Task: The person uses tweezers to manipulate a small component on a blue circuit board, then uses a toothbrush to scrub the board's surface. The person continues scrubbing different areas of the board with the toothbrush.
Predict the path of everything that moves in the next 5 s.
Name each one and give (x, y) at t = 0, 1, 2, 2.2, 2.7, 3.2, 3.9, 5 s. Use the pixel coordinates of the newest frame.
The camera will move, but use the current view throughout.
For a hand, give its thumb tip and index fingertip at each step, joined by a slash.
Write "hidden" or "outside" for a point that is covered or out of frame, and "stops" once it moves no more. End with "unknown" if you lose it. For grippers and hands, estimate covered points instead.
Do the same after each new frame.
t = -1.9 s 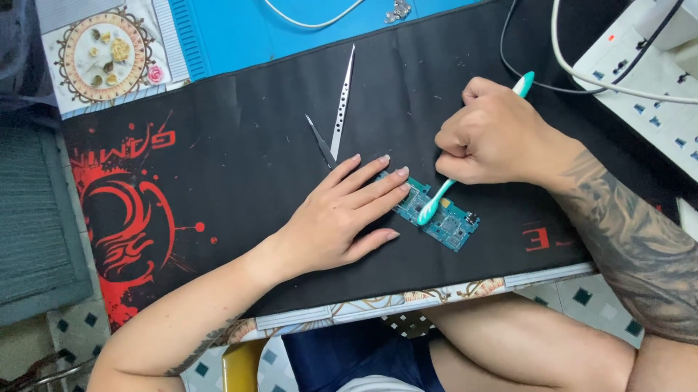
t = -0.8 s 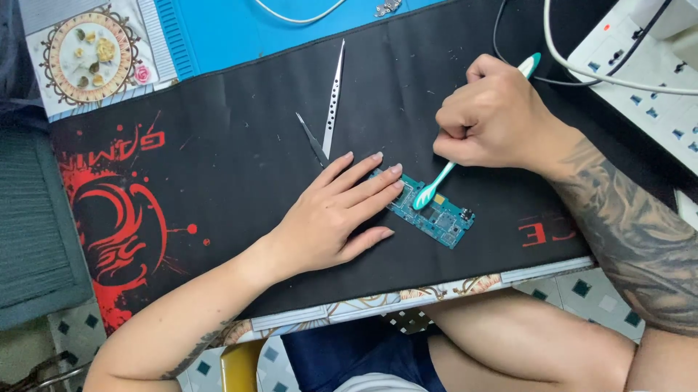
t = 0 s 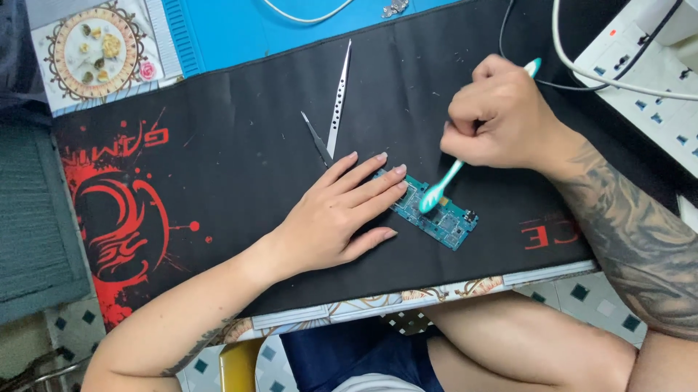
green and white toothbrush: (480, 136) (485, 137) (467, 150) (470, 145) (468, 141) (471, 133) (473, 137) (485, 123)
right hand: (457, 119)/(488, 133) (461, 129)/(488, 134) (439, 141)/(468, 153) (443, 135)/(472, 146) (442, 128)/(472, 143) (449, 118)/(475, 139) (448, 125)/(476, 141) (465, 114)/(492, 125)

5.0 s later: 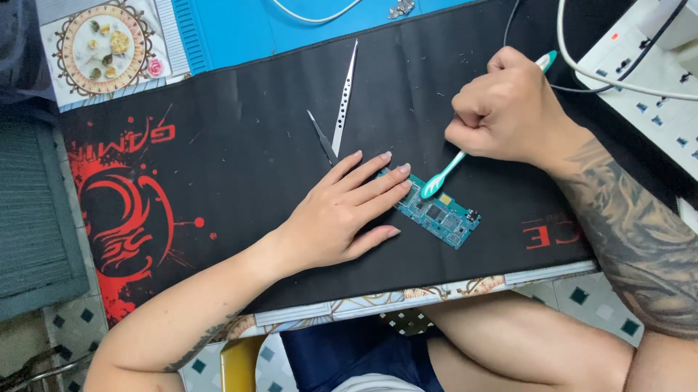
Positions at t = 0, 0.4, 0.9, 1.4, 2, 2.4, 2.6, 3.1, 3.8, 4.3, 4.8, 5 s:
green and white toothbrush: (489, 124) (484, 131) (487, 135) (488, 135) (481, 140) (472, 149) (469, 145) (469, 140) (487, 127) (490, 127) (492, 132) (494, 134)
right hand: (469, 114)/(496, 126) (462, 120)/(489, 133) (462, 126)/(491, 135) (466, 125)/(494, 132) (454, 129)/(484, 141) (443, 136)/(475, 152) (444, 131)/(474, 149) (446, 126)/(473, 145) (460, 112)/(491, 134) (463, 111)/(495, 131) (462, 123)/(496, 136) (461, 127)/(496, 136)

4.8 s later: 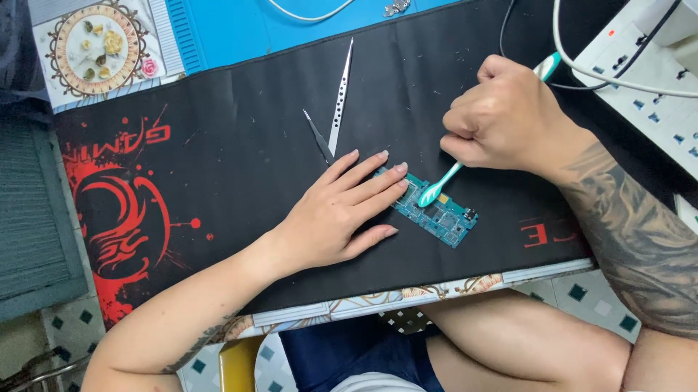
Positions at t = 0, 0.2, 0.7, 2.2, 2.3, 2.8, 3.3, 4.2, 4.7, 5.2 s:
green and white toothbrush: (489, 130) (490, 131) (491, 134) (471, 148) (467, 152) (474, 145) (474, 142) (484, 126) (488, 129) (491, 132)
right hand: (458, 121)/(492, 133) (457, 125)/(492, 134) (459, 128)/(493, 135) (438, 138)/(471, 152) (435, 141)/(468, 155) (445, 135)/(477, 146) (444, 131)/(476, 145) (458, 113)/(486, 133) (459, 117)/(491, 132) (462, 124)/(495, 135)

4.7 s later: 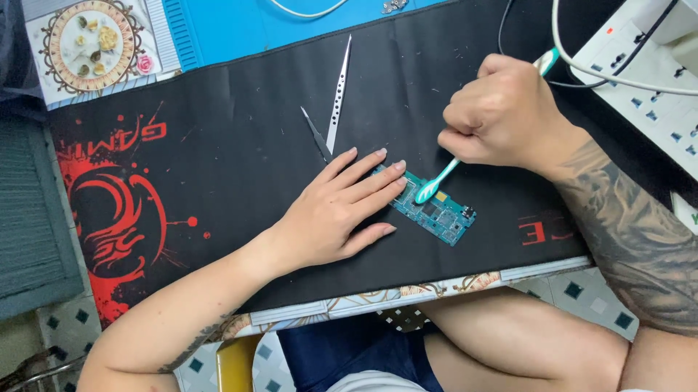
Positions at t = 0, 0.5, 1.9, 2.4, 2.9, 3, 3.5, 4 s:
green and white toothbrush: (486, 126) (490, 129) (468, 136) (489, 119) (489, 123) (484, 127) (472, 137) (472, 142)
right hand: (457, 114)/(490, 130) (461, 121)/(493, 133) (441, 123)/(472, 141) (468, 110)/(495, 122) (463, 117)/(491, 128) (459, 119)/(488, 131) (443, 129)/(474, 142) (443, 136)/(473, 144)

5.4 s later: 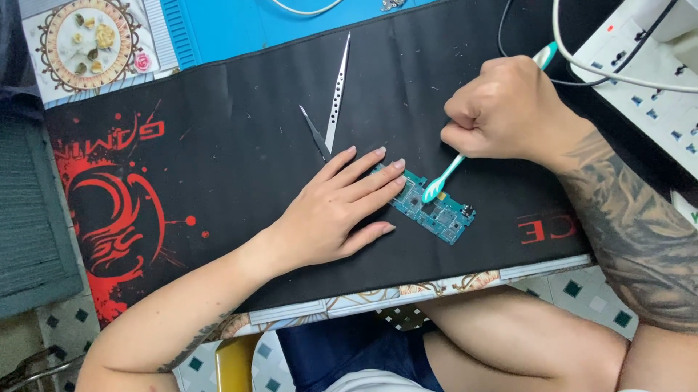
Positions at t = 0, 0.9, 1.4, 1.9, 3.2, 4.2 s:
green and white toothbrush: (490, 122) (483, 125) (487, 141) (468, 145) (489, 122) (478, 129)
blue circuit board: (423, 203) (422, 197) (432, 229) (417, 212) (423, 205) (366, 232)
left hand: (393, 227)/(405, 181) (414, 250)/(412, 215) (427, 267)/(424, 217) (410, 251)/(412, 198) (397, 229)/(419, 232) (415, 270)/(391, 235)
right hand: (463, 116)/(491, 124) (449, 84)/(476, 118) (434, 114)/(484, 133) (423, 136)/(454, 150) (443, 106)/(477, 125) (429, 109)/(464, 126)

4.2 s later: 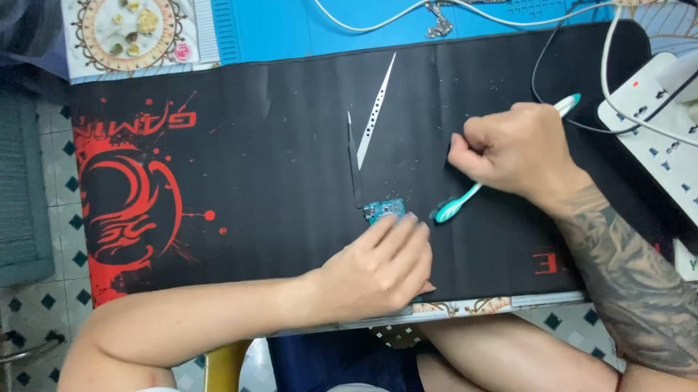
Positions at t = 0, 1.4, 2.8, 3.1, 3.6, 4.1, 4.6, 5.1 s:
green and white toothbrush: (507, 159) (498, 166) (478, 192) (506, 162) (496, 169) (483, 176) (487, 172) (479, 179)
blue circuit board: (395, 245) (390, 254) (417, 247) stops
left hand: (441, 286)/(419, 250) (436, 341)/(446, 325) (409, 260)/(431, 207) (404, 263)/(432, 208) (403, 263)/(432, 207) (402, 265)/(437, 194) stops
right hand: (461, 134)/(494, 155) (453, 142)/(484, 161) (428, 173)/(457, 188) (459, 147)/(482, 162) (455, 146)/(474, 164) (444, 152)/(466, 171) (450, 145)/(477, 167) (442, 151)/(468, 173)

